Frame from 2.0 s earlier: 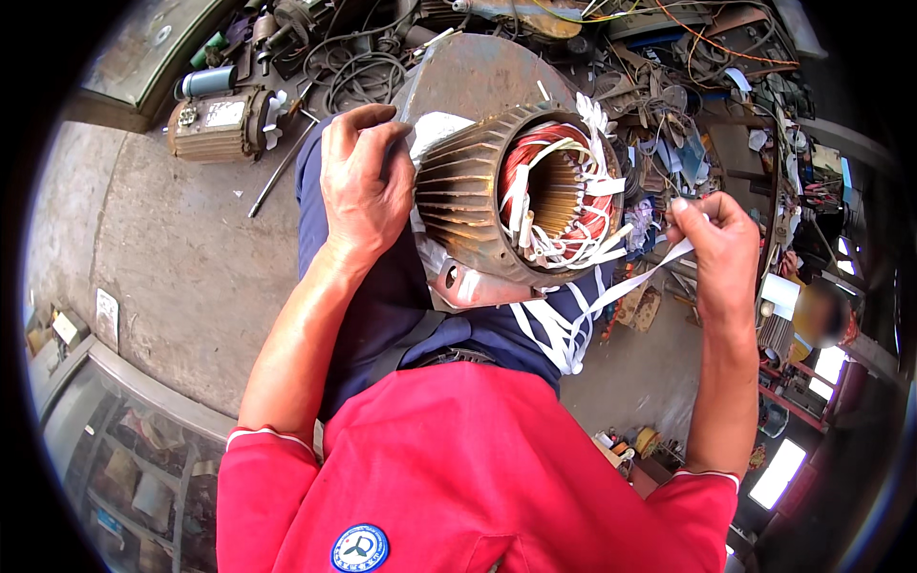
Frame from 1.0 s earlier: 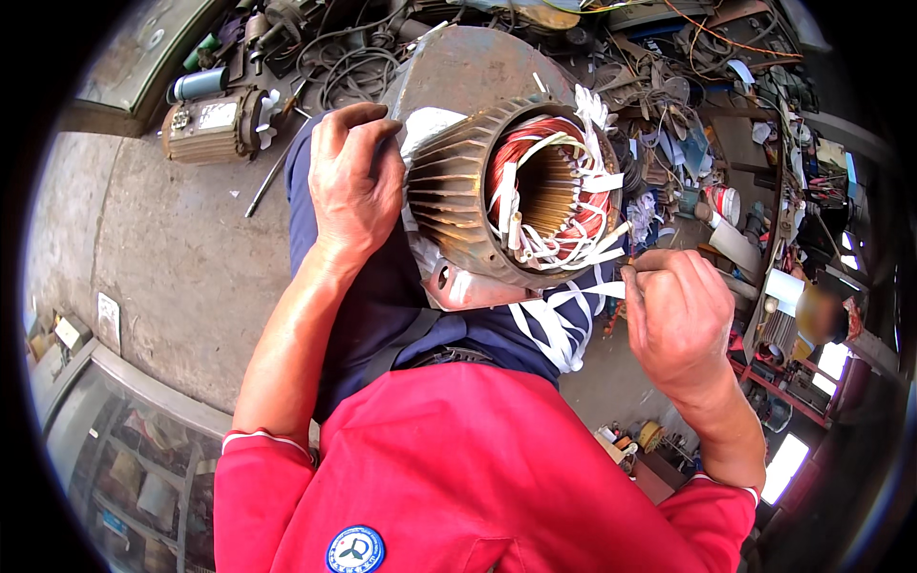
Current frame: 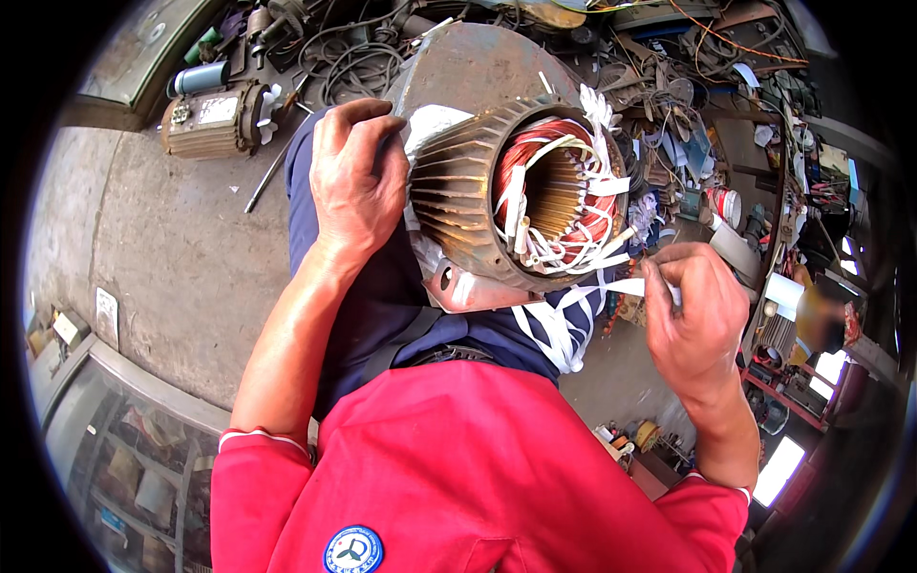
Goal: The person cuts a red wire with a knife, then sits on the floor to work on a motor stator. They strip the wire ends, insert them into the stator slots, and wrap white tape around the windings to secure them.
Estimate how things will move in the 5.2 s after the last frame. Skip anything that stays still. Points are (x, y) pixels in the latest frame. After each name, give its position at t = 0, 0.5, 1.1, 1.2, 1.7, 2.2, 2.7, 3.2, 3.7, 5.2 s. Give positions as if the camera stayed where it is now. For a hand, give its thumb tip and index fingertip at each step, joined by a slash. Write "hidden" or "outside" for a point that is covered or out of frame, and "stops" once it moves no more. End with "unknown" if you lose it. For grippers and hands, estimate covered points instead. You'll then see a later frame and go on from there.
white binding tape: (580, 295) (578, 295) (574, 314) (572, 302) (583, 288) (589, 284) (589, 286) (575, 315) (590, 324) (624, 353)
right hand: (650, 269)/(669, 281) (643, 281)/(660, 290) (639, 341)/(650, 335) (634, 322)/(647, 320) (659, 255)/(677, 262) (687, 235)/(695, 243) (686, 220)/(693, 230) (621, 205)/(637, 205) (608, 209)/(612, 204) (661, 244)/(669, 218)

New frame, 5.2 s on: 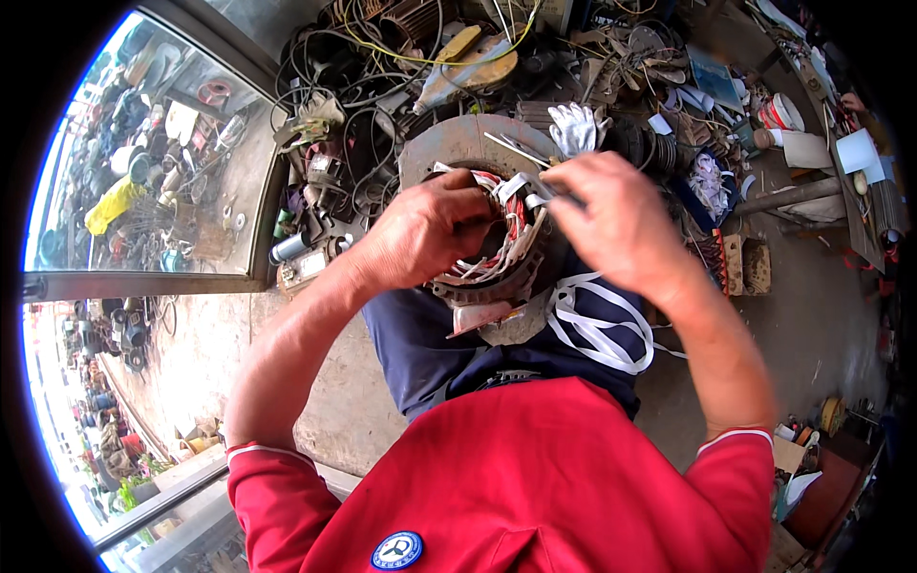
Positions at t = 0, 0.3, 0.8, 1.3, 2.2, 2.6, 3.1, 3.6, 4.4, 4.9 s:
white binding tape: (595, 318) (615, 259) (629, 273) (622, 268) (593, 316) (376, 243) (429, 238) (312, 264) (378, 319) (300, 366)
left hand: (479, 234)/(486, 220) (480, 241)/(488, 223) (480, 233)/(489, 223) (482, 229)/(491, 221) (389, 234)/(391, 227) (235, 292)/(251, 281) (334, 253)/(344, 256) (176, 286)/(203, 322) (332, 315)/(363, 334) (220, 357)/(204, 362)
right hand: (557, 204)/(557, 177) (490, 235)/(500, 222) (478, 237)/(493, 240) (491, 216)/(496, 206) (590, 193)/(593, 181) (432, 223)/(442, 224) (250, 358)/(254, 343) (394, 250)/(403, 239) outside/(230, 572) (303, 359)/(315, 356)

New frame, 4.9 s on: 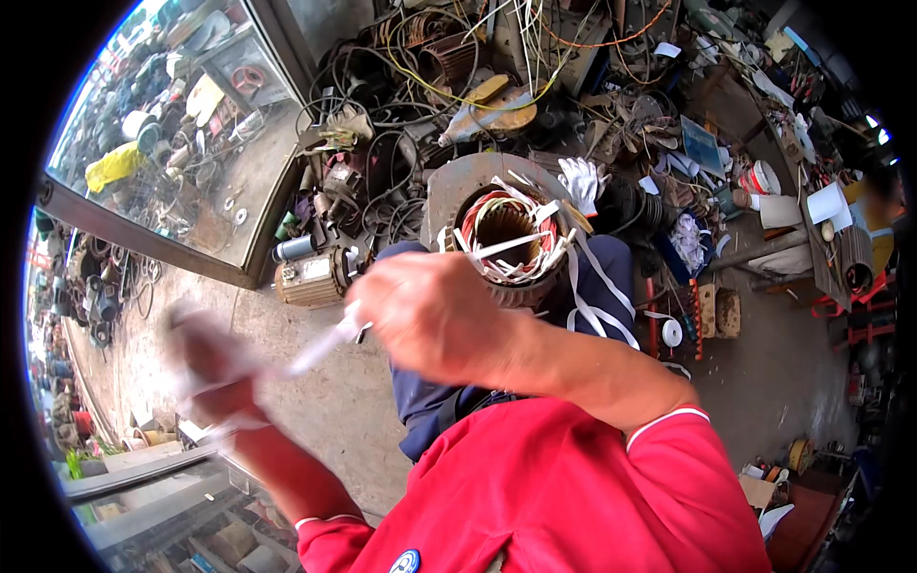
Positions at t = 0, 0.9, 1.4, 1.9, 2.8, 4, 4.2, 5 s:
white binding tape: (327, 344) (380, 294) (352, 235) (302, 258) (284, 316) (482, 310) (518, 278) (302, 337)
left hand: (221, 332)/(202, 334) (325, 257)/(342, 244) (266, 263)/(285, 255) (130, 292)/(143, 271) (101, 385)/(88, 373) (423, 304)/(433, 284) (401, 303)/(411, 283) (227, 351)/(239, 314)
right hand: (362, 317)/(374, 316) (406, 285)/(400, 225) (426, 259)/(435, 257) (449, 247)/(453, 228) (440, 268)/(445, 260) (350, 397)/(359, 375) (368, 341)/(377, 325) (553, 206)/(558, 200)

